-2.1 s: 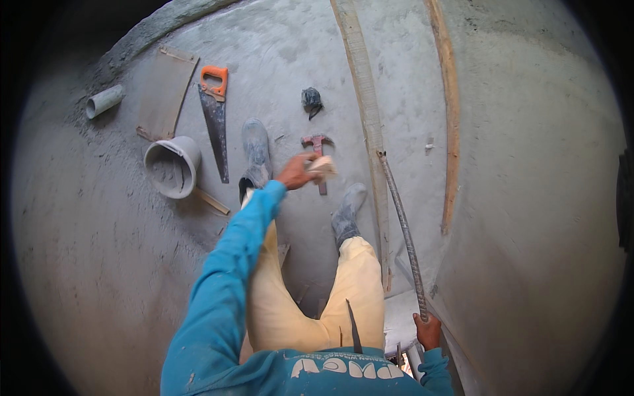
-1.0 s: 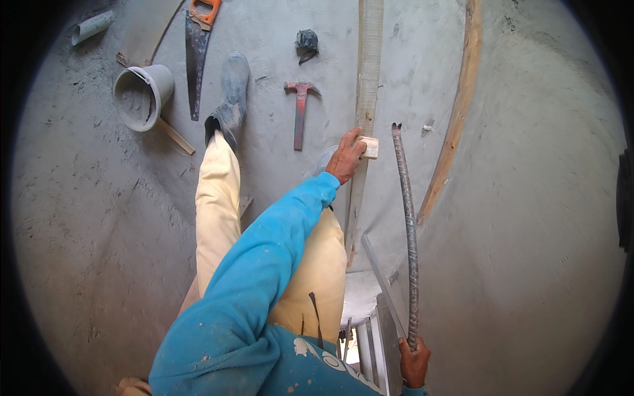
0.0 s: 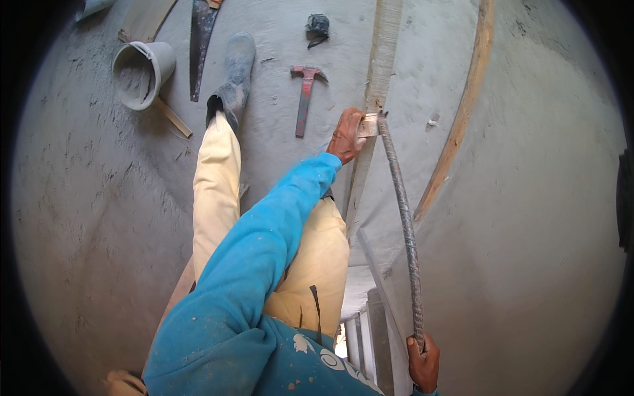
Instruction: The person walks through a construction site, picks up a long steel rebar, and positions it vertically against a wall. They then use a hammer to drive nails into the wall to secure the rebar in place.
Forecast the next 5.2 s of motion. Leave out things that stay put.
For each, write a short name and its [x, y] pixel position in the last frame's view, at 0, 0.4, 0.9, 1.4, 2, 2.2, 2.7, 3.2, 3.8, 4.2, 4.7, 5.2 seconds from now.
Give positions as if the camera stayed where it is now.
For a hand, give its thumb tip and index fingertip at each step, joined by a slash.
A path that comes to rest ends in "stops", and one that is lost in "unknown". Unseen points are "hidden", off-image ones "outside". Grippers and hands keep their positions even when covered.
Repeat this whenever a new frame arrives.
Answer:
steel rebar pry bar: [407, 223] [412, 221] [406, 223] [417, 217] [423, 212] [410, 216] [393, 221] [383, 219] [359, 218] [343, 205] [335, 198] [372, 208]
small wooden block: [368, 125] [355, 121] [371, 121] [373, 119] [376, 117] [374, 117] stops
long cement-stained wooden plank: [377, 91] [377, 91] [377, 91] [377, 91] [377, 91] [377, 91] [377, 91] [377, 90] [377, 90] [367, 89] [361, 77] [380, 82]
left hand: [364, 134]/[363, 115] [346, 122]/[355, 124] [361, 136]/[364, 115] [363, 129]/[372, 114] [365, 131]/[372, 112] [363, 131]/[368, 112] [364, 121]/[363, 97] [395, 42]/[374, 25] [391, 39]/[375, 27] [384, 27]/[367, 22] [383, 24]/[366, 17] [330, 192]/[315, 175]
right hand: [411, 340]/[412, 342] [409, 345]/[406, 354] [409, 352]/[409, 351] [441, 351]/[443, 342] [450, 347]/[452, 347] [422, 344]/[425, 341] [396, 328]/[405, 325] [386, 341]/[390, 341] [355, 338]/[360, 339] [344, 307]/[350, 307] [345, 296]/[351, 296] [371, 282]/[377, 281]

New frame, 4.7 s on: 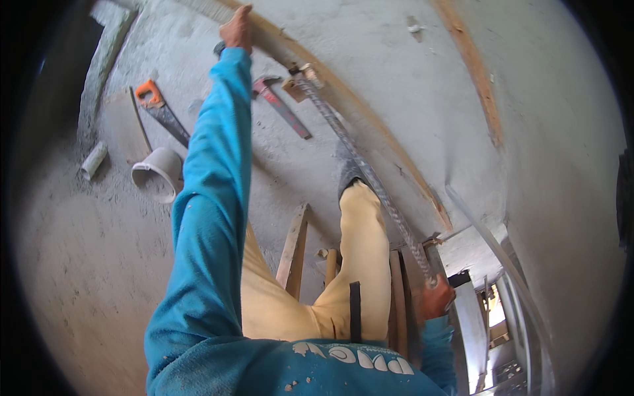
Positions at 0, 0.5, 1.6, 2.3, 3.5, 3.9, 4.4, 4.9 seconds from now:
steel rebar pry bar: [369, 175] [396, 169] [405, 208] [405, 200] [419, 238] [413, 221] [411, 185] [388, 143]
left hand: [246, 6]/[239, 13] [315, 183]/[310, 171] [423, 199]/[424, 207] [420, 208]/[424, 216] [444, 228]/[443, 233] [436, 224]/[433, 233] [433, 208]/[429, 220] [421, 178]/[420, 188]
right hand: [426, 280]/[435, 279] [449, 255]/[457, 251] [439, 288]/[438, 284] [448, 293]/[452, 286] [459, 339]/[467, 349] [453, 319]/[457, 327] [454, 281]/[456, 282] [441, 227]/[443, 222]

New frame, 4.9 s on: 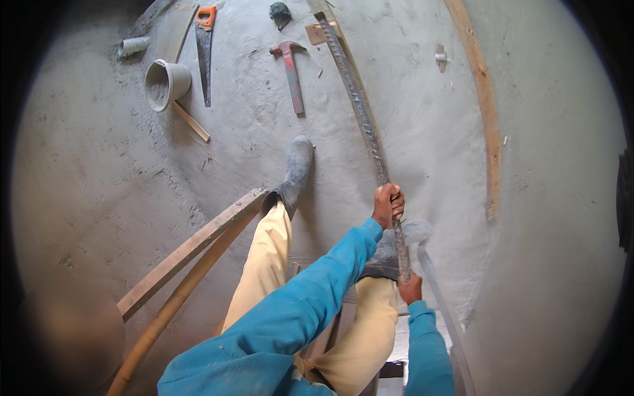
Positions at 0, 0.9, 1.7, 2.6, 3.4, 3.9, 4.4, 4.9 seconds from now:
steel rebar pry bar: [374, 147] [371, 127] [357, 128] [379, 135] [385, 145] [366, 135] [370, 136] [377, 226]
small wooden block: [321, 33] [321, 33] [316, 32] [316, 36] [333, 45] [322, 41] [320, 41] [302, 131]
left hand: [395, 186]/[390, 198] [402, 159]/[395, 168] [328, 27]/[295, 19] [309, 32]/[311, 27] [319, 45]/[328, 50] [311, 43]/[323, 45] [302, 45]/[312, 47] [287, 121]/[287, 132]
right hand: [398, 276]/[403, 272] [411, 237]/[413, 233] [404, 241]/[409, 237] [423, 283]/[427, 281] [405, 308]/[408, 308] [397, 265]/[401, 262] [417, 262]/[422, 259] [374, 370]/[376, 371]

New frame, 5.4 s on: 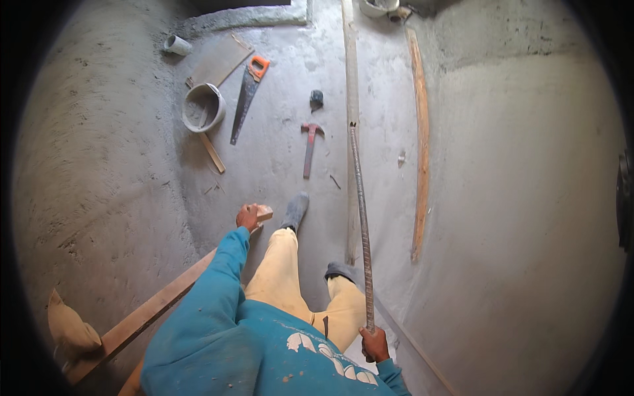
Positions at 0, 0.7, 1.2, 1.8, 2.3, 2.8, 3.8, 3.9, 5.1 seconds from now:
steel rebar pry bar: [365, 228] [390, 143] [399, 117] [399, 103] [409, 95] [408, 69] [400, 103] [401, 102] [385, 95]
small wooden block: [263, 213] [300, 133] [334, 70] [349, 46] [352, 39] [350, 37] [347, 41] [347, 40] [350, 33]
left hand: [256, 205]/[252, 207] [296, 138]/[288, 136] [329, 75]/[321, 72] [346, 52]/[340, 49] [350, 49]/[345, 48] [350, 46]/[345, 43] [341, 43]/[331, 46] [339, 43]/[327, 47] [366, 57]/[363, 62]
right hand: [362, 331]/[363, 337] [399, 263]/[405, 273] [447, 240]/[446, 247] [487, 188]/[497, 214] [536, 131]/[557, 154] [518, 60]/[538, 65] [494, 175]/[505, 186] [495, 172]/[506, 184] [438, 203]/[444, 208]

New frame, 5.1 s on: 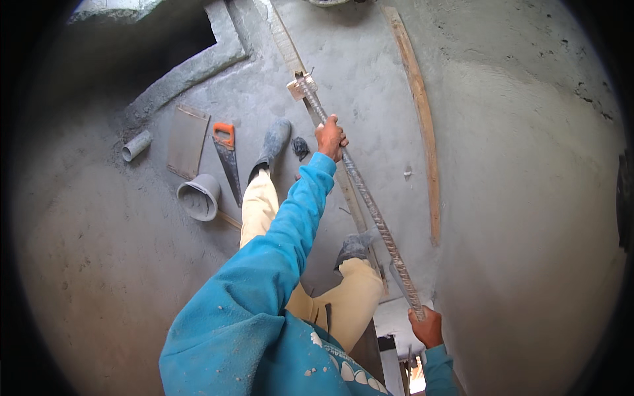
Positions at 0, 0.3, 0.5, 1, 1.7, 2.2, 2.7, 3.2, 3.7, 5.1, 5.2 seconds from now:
steel rebar pry bar: [367, 196] [354, 182] [339, 166] [333, 167] [379, 187] [390, 198] [382, 198] [338, 183] [338, 196] [326, 170] [325, 163]
left hand: [335, 115]/[333, 123] [333, 120]/[331, 125] [323, 117]/[320, 123] [289, 102]/[266, 84] [303, 99]/[292, 82] [306, 99]/[300, 92] [303, 94]/[297, 97] [288, 90]/[291, 91] [321, 120]/[321, 130] stops
right hand: [412, 313]/[419, 313] [396, 276]/[401, 274] [380, 250]/[384, 246] [386, 258]/[390, 256] [436, 335]/[438, 337] [453, 371]/[455, 376] [428, 357]/[428, 359] [384, 302]/[386, 303] [370, 297]/[378, 298] [361, 248]/[365, 241] [362, 245]/[367, 238]

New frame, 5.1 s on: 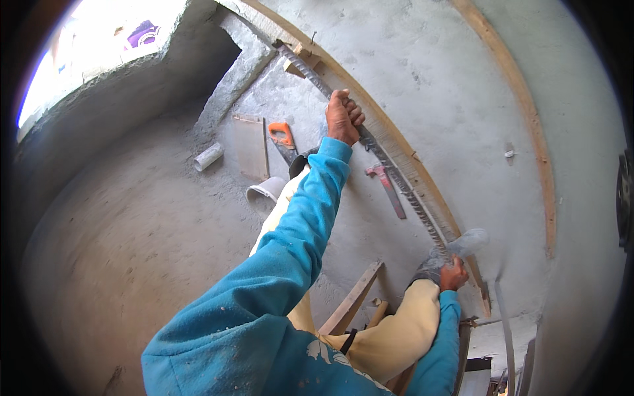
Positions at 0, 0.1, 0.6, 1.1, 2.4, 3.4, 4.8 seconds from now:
steel rebar pry bar: [381, 156] [381, 148] [402, 131] [397, 116] [373, 222] [451, 196] [400, 106]
small wooden block: [300, 62] [300, 62] [300, 62] [300, 62] [300, 62] [300, 50] [294, 47]
left hand: [347, 91]/[341, 103] [348, 88]/[342, 102] [359, 74]/[354, 88] [360, 73]/[361, 86] [342, 102]/[355, 123] [309, 60]/[293, 51] [299, 56]/[287, 42]
right hand: [447, 262]/[454, 254] [451, 258]/[457, 248] [483, 212]/[483, 216] [486, 198]/[486, 203] [395, 389]/[399, 395] outside [478, 208]/[481, 209]

